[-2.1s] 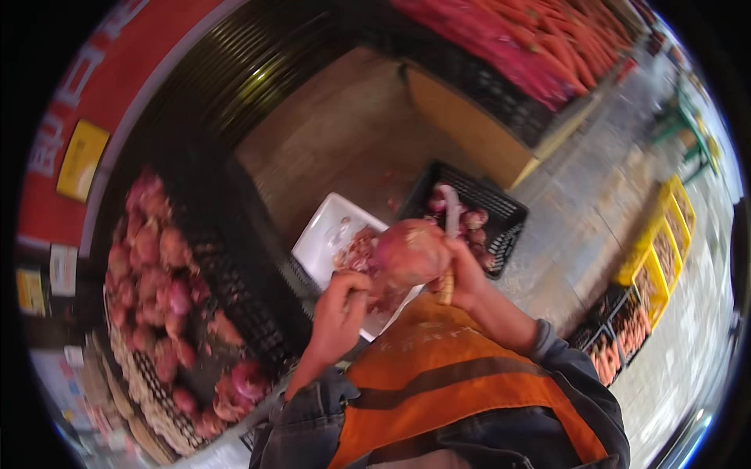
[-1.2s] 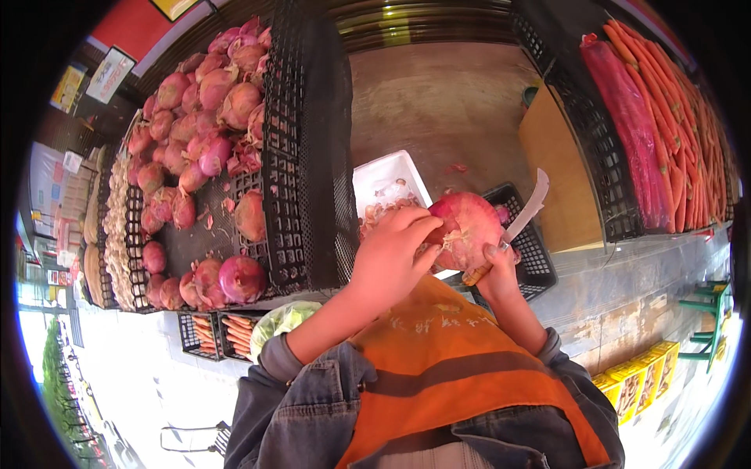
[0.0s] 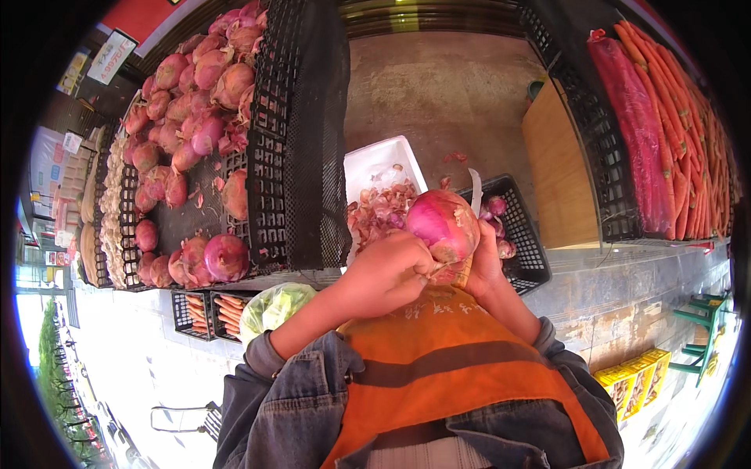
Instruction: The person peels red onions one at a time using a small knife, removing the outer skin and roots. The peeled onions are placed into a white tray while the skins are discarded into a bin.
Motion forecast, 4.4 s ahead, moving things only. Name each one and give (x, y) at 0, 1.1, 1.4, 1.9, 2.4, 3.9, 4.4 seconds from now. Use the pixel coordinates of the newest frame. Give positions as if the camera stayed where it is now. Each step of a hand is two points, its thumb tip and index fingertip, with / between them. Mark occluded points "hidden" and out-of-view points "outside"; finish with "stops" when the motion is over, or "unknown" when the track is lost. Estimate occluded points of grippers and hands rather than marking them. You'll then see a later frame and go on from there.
small curved knife: (474, 217) (476, 195) (477, 186) (479, 196) (479, 195) (436, 218) (440, 208)
large red onion: (441, 227) (446, 219) (461, 223) (452, 222) (443, 228) (390, 220) (389, 226)
left hand: (419, 279)/(418, 273) (412, 244)/(410, 222) (398, 249)/(407, 227) (407, 241)/(406, 210) (404, 244)/(403, 210) (399, 241)/(370, 200) (401, 249)/(367, 202)
right hand: (478, 215)/(438, 206) (480, 204)/(443, 198) (490, 204)/(446, 201) (488, 211)/(446, 198) (484, 214)/(439, 201) (416, 236)/(424, 212) (430, 216)/(439, 208)

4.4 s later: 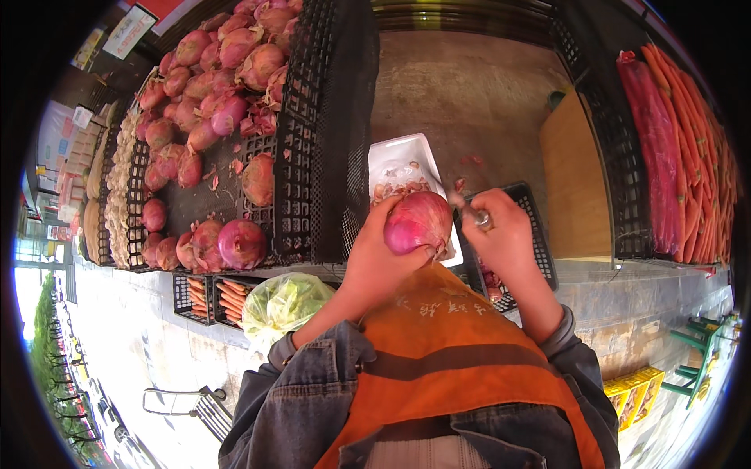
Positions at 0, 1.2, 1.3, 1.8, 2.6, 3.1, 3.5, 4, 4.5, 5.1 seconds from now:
small curved knife: (472, 212) (422, 242) (464, 222) (428, 242) (471, 156) (436, 192) (423, 214) (458, 196) (479, 182) (446, 247)
large red onion: (419, 225) (416, 252) (419, 256) (417, 259) (429, 248) (393, 256) (393, 256) (410, 259) (391, 256) (430, 267)
left hand: (430, 249)/(398, 199) (431, 274)/(394, 235) (431, 279)/(394, 240) (426, 276)/(395, 239) (412, 261)/(406, 222) (369, 273)/(381, 246) (405, 282)/(364, 235) (395, 278)/(382, 231) (359, 279)/(380, 246) (421, 269)/(417, 250)
right hand: (462, 219)/(471, 211) (444, 247)/(453, 240) (454, 235)/(464, 228) (453, 268)/(454, 256) (472, 184)/(479, 177) (435, 210)/(436, 208) (427, 254)/(421, 230) (447, 240)/(444, 234) (459, 220)/(461, 217) (446, 244)/(425, 253)

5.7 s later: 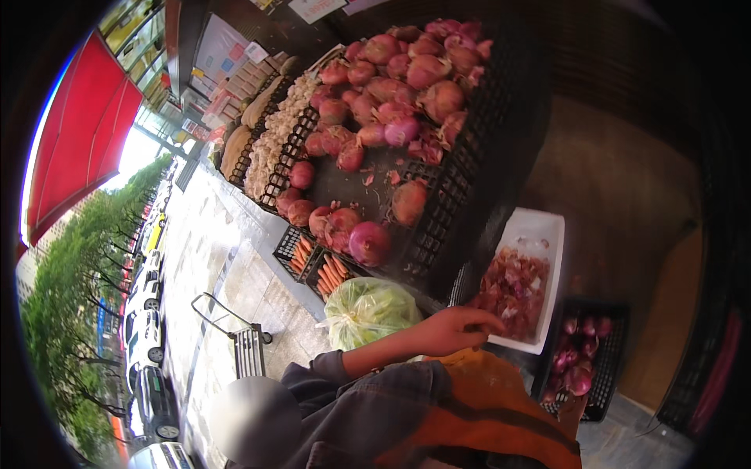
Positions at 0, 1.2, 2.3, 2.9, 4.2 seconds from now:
small curved knife: hidden (560, 348) (591, 288) (590, 311) (558, 278)
shiny purple-red onion: (401, 130) (390, 139) (550, 309) (536, 317) (542, 318)
left hand: (482, 340)/(500, 331) (362, 122)/(394, 125) (510, 274)/(509, 247) (498, 304)/(519, 284) (497, 343)/(501, 338)
right hand: (577, 370)/(571, 364) (548, 349)/(549, 347) (565, 337)/(569, 277) (525, 357)/(573, 289) (570, 327)/(537, 300)

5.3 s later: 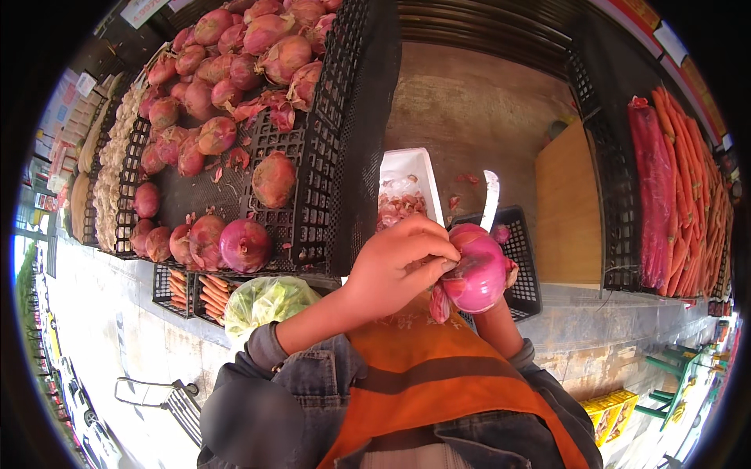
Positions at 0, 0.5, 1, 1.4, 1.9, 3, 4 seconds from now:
small curved knife: (487, 217) (467, 216) (461, 216) (471, 220) (480, 224) (456, 216) (496, 224)
shiny purple-red onion: (473, 269) (467, 271) (463, 275) (453, 266) (449, 270) (457, 272) (451, 258)
left hand: (443, 267)/(454, 256) (440, 260)/(446, 257) (425, 241)/(431, 243) (432, 263)/(429, 249) (426, 271)/(411, 268) (405, 229)/(403, 253) (416, 249)/(422, 240)
right hand: (515, 264)/(453, 234) (495, 263)/(442, 233) (501, 258)/(430, 237) (496, 277)/(440, 234) (474, 304)/(451, 226) (490, 283)/(435, 243) (463, 297)/(466, 218)

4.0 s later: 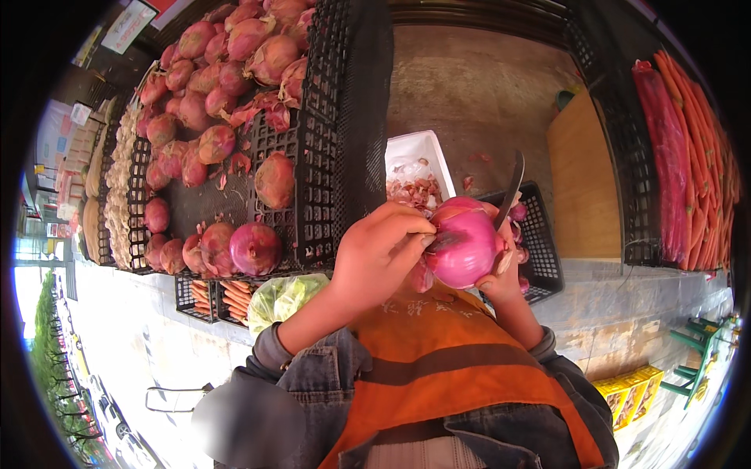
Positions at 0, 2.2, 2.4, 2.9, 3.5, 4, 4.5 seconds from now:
small curved knife: (506, 205) hidden hidden (410, 175) (521, 205) (523, 188) (500, 198)
red onion with papery skin: (195, 164) (187, 159) (159, 172) (391, 260) (466, 231) (471, 223) (458, 216)
left hand: (423, 237)/(428, 228) (211, 167)/(192, 149) (155, 180)/(172, 168) (364, 297)/(391, 254) (438, 249)/(432, 197) (421, 233)/(430, 189) (450, 225)/(421, 188)
right hand: (476, 285)/(474, 200) (498, 267)/(491, 266) (493, 264)/(486, 264) (434, 246)/(403, 209) (468, 251)/(491, 209) (489, 228)/(503, 196) (470, 228)/(485, 194)

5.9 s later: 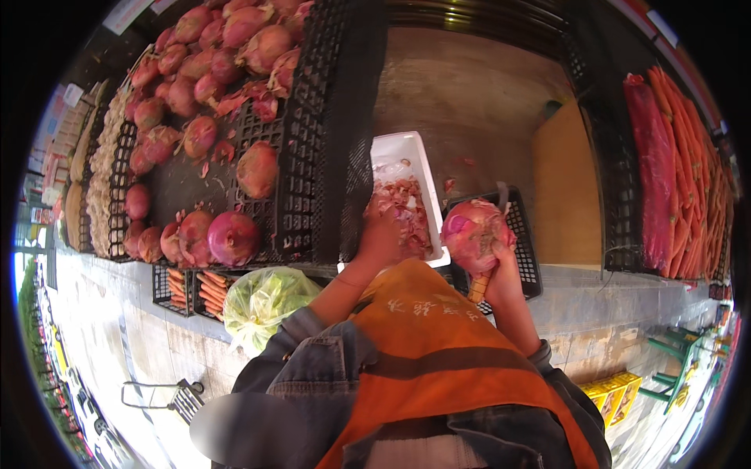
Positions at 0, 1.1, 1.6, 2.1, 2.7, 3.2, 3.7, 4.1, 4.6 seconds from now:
small curved knife: (500, 211) (478, 216) (488, 217) (482, 216) (497, 216) (493, 197) (436, 195) (458, 202) (478, 217)
red onion with papery skin: (475, 236) (451, 258) (460, 246) (454, 252) (455, 251) (421, 224) (395, 214) (397, 218) (431, 239)
left hand: (401, 222)/(399, 202) (404, 207)/(407, 195) (390, 196)/(393, 187) (433, 234)/(431, 223) (407, 209)/(408, 185) (404, 230)/(400, 196) (360, 210)/(388, 201) (379, 211)/(391, 202) (421, 258)/(420, 238)
right hand: (494, 242)/(481, 223) (470, 267)/(461, 233) (471, 254)/(470, 228) (454, 266)/(464, 234) (465, 272)/(469, 228) (461, 204)/(461, 203) (418, 201)/(424, 195) (439, 203)/(429, 202) (455, 248)/(448, 223)

